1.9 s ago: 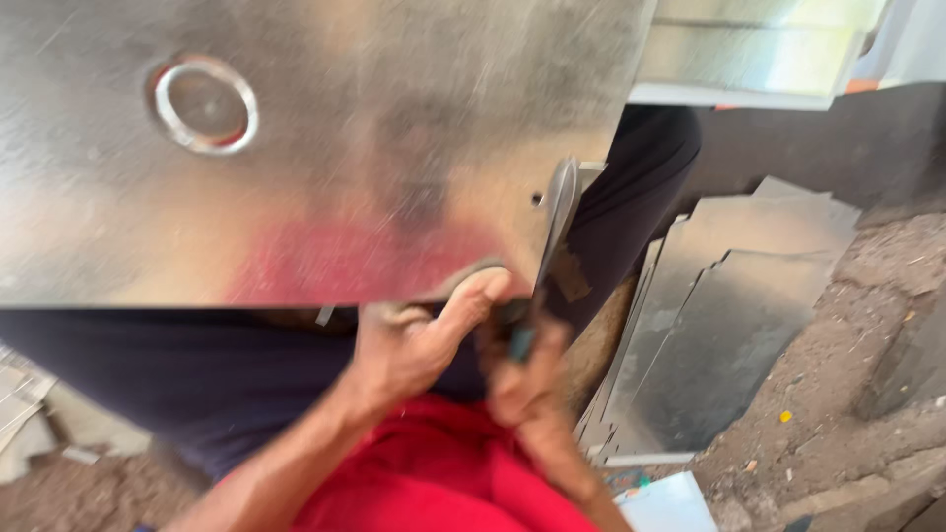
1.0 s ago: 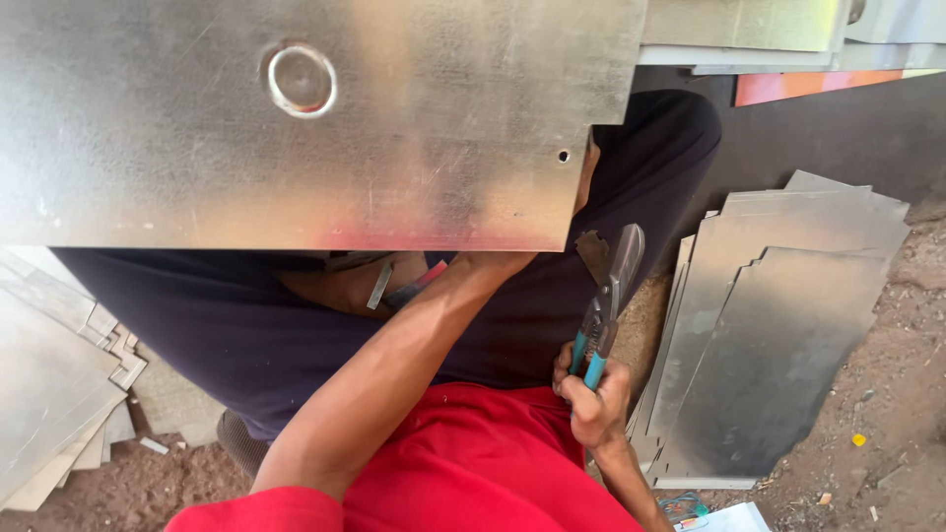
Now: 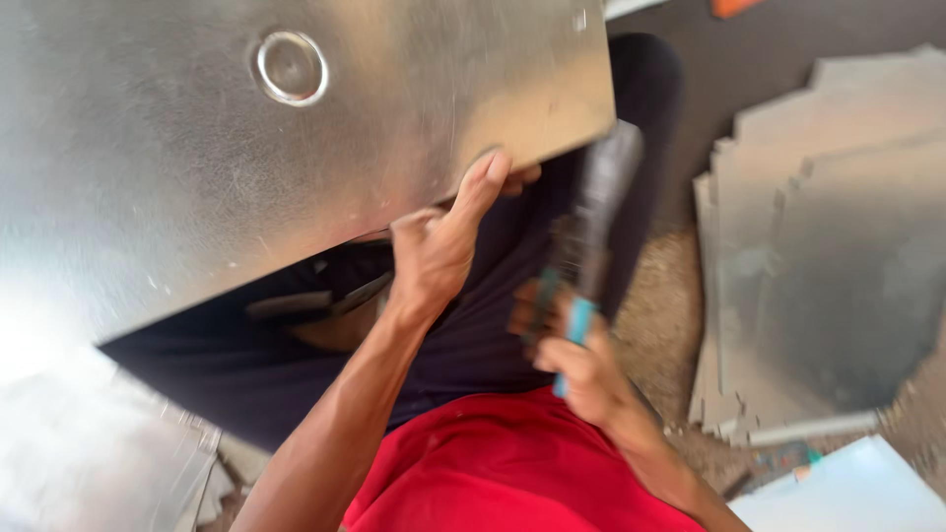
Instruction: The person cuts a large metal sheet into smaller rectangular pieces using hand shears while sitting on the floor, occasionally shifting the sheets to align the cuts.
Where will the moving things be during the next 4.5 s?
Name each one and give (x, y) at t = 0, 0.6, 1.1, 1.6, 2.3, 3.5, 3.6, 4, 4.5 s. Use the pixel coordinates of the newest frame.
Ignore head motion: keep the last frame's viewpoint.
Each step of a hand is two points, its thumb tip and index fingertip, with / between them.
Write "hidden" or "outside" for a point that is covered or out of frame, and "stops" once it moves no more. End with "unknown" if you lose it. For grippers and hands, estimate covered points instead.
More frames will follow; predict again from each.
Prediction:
large metal sheet with punched holes: (273, 130) (320, 85) (239, 183) (181, 293) (162, 299) (182, 195) (182, 197) (170, 194) (206, 198)
hand shears with teal handles: (585, 263) (554, 202) (555, 289) (424, 285) (390, 294) (476, 262) (478, 254) (533, 282) (495, 282)
left hand: (499, 166)/(506, 153) (549, 135)/(543, 115) (457, 194)/(463, 192) (253, 366)/(233, 341) (260, 373)/(239, 343) (396, 194)/(398, 169) (399, 193)/(401, 171) (363, 317)/(362, 259) (245, 243)/(290, 226)
right hand: (550, 349)/(527, 297) (505, 293)/(505, 294) (561, 366)/(533, 341) (490, 332)/(441, 293) (442, 329)/(433, 311) (471, 363)/(453, 329) (475, 357)/(461, 335) (541, 364)/(533, 358) (536, 361)/(501, 319)

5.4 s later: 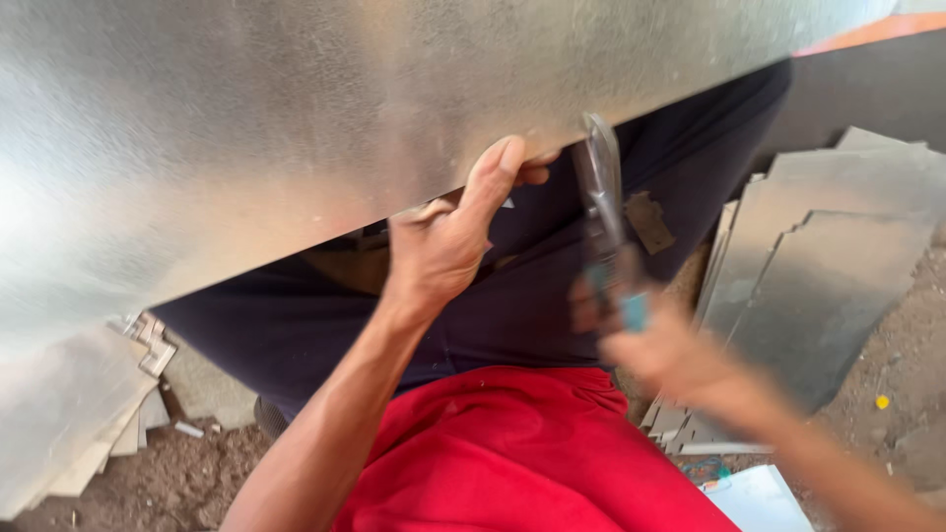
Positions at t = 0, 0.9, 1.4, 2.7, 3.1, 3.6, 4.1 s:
large metal sheet with punched holes: (340, 111) (298, 125) (299, 129) (81, 312) (82, 321) (93, 298) (208, 258)
hand shears with teal handles: (608, 229) (603, 256) (661, 215) (443, 276) (426, 244) (445, 230) (507, 244)
left hand: (509, 154)/(524, 141) (566, 138)/(563, 159) (596, 161)/(602, 133) (141, 371)/(190, 335) (157, 372)/(194, 332) (183, 330)/(215, 294) (431, 232)/(431, 203)
right hand: (608, 337)/(576, 293) (627, 327)/(637, 312) (625, 329)/(615, 314) (491, 382)/(429, 337) (473, 338)/(442, 310) (487, 314)/(458, 291) (464, 379)/(473, 365)

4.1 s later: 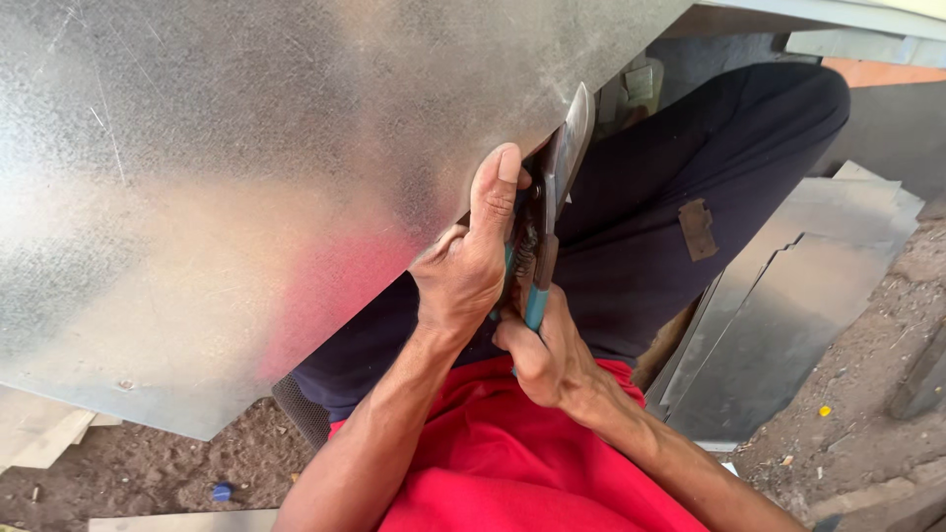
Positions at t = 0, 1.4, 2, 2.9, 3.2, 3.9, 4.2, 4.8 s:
large metal sheet with punched holes: (273, 170) (176, 119) (174, 84) (454, 5) (431, 13) (421, 31) (420, 12) (612, 12)
hand shears with teal handles: (545, 214) (582, 281) (582, 281) (582, 281) (582, 281) (582, 281) (582, 281) (631, 362)
small brown metal marking template: (698, 229) (698, 229) (698, 229) (731, 78) (606, 253) (636, 175) (661, 202) (661, 202)
left hand: (506, 176)/(504, 151) (528, 114)/(524, 95) (28, 239)/outside (588, 163)/(581, 185) (589, 147)/(579, 180) (600, 166)/(588, 176) (536, 187)/(512, 186) (728, 165)/(707, 164)
right hand: (503, 333)/(513, 320) (587, 267)/(609, 228) (472, 155)/(461, 136) (775, 95)/(790, 73) (651, 312)/(633, 295) (658, 262)/(653, 246) (654, 292)/(666, 258) (657, 401)/(656, 389)

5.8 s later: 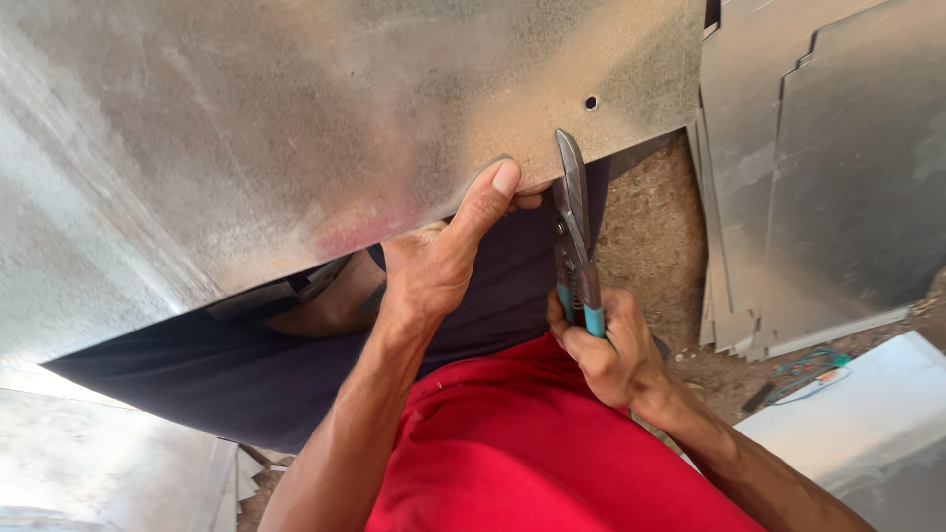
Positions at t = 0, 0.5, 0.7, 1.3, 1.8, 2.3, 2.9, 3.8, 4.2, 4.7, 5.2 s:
large metal sheet with punched holes: (303, 130) (156, 277) (117, 326) (109, 338) (128, 319) (125, 325) (121, 306) (33, 476) (27, 394) (210, 154) (320, 121)
hand shears with teal handles: (575, 236) (545, 311) (439, 317) (382, 323) (387, 310) (363, 326) (489, 305) (283, 329) (298, 268) (559, 243) (571, 216)
left hand: (506, 176)/(514, 158) (135, 372)/(142, 365) (171, 435)/(178, 430) (201, 440)/(228, 431) (245, 423)/(267, 420) (265, 433)/(288, 422) (237, 395)/(260, 395) outside (36, 517)/(83, 494) (433, 162)/(449, 150) (507, 145)/(512, 133)
right hand: (576, 336)/(563, 332) (570, 362)/(559, 350) (494, 398)/(452, 352) (421, 397)/(403, 366) (428, 374)/(430, 362) (393, 381)/(395, 368) (509, 359)/(505, 355) (307, 383)/(299, 364) (324, 284)/(331, 269) (544, 337)/(504, 278) (564, 302)/(535, 270)

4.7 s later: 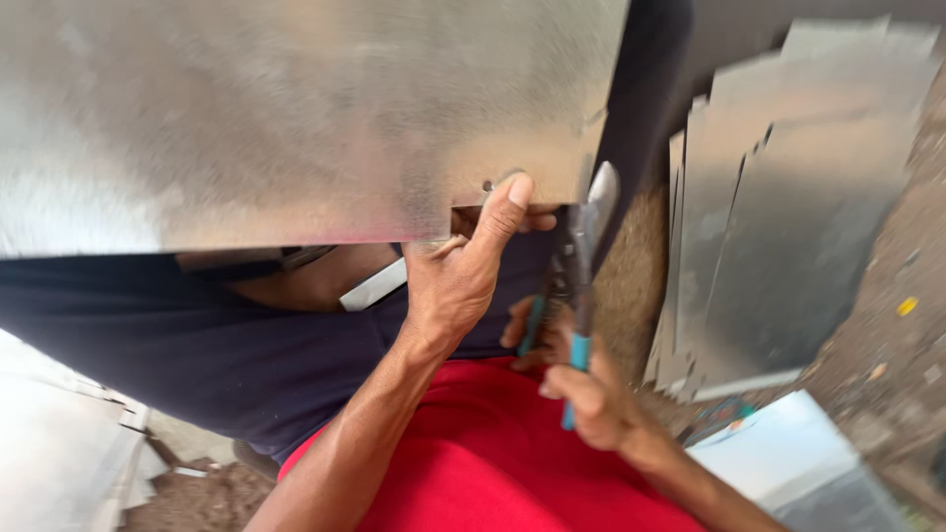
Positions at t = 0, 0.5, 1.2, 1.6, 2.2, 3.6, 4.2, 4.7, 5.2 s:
large metal sheet with punched holes: (303, 121) (424, 122) (226, 184) (74, 272) (119, 299) (129, 282) (136, 284) (164, 275) (145, 280)
hand shears with teal handles: (576, 288) (557, 278) (560, 265) (529, 202) (475, 155) (491, 162) (487, 219) (457, 186) (451, 236)
left hand: (517, 190)/(525, 181) (577, 192)/(576, 181) (382, 291)/(375, 274) (186, 367)/(176, 340) (141, 385)/(161, 351) (160, 339)/(165, 319) (178, 334)/(184, 312) (221, 309)/(232, 310) (169, 351)/(178, 360)
right hand: (556, 375)/(520, 310) (574, 345)/(549, 308) (588, 337)/(587, 309) (493, 336)/(469, 317) (432, 305)/(405, 279) (445, 298)/(413, 269) (430, 376)/(397, 340) (405, 344)/(399, 332) (402, 383)/(381, 358)

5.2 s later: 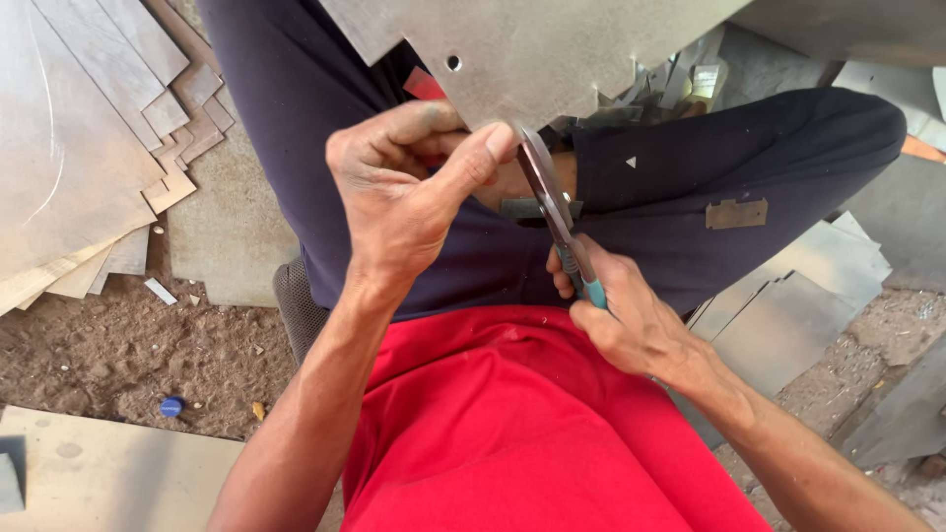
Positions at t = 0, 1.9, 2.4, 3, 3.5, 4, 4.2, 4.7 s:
large metal sheet with punched holes: (525, 52) outside outside outside outside outside outside outside
hand shears with teal handles: (559, 219) (537, 304) stops
small brown metal marking template: (736, 214) (736, 214) hidden hidden (776, 228) (829, 236) (832, 220) (819, 196)
left hand: (498, 130)/(478, 145) outside (593, 1)/outside (747, 138)/(886, 56) (750, 65)/(907, 63) (761, 62)/(906, 76) (760, 66)/(897, 81) (765, 82)/(901, 80)
right hand: (579, 304)/(561, 273) (812, 396)/(803, 385) (926, 314)/(920, 305) (781, 215)/(808, 197) (888, 157)/(909, 149) outside/(940, 191) outside (913, 166)/(933, 159)

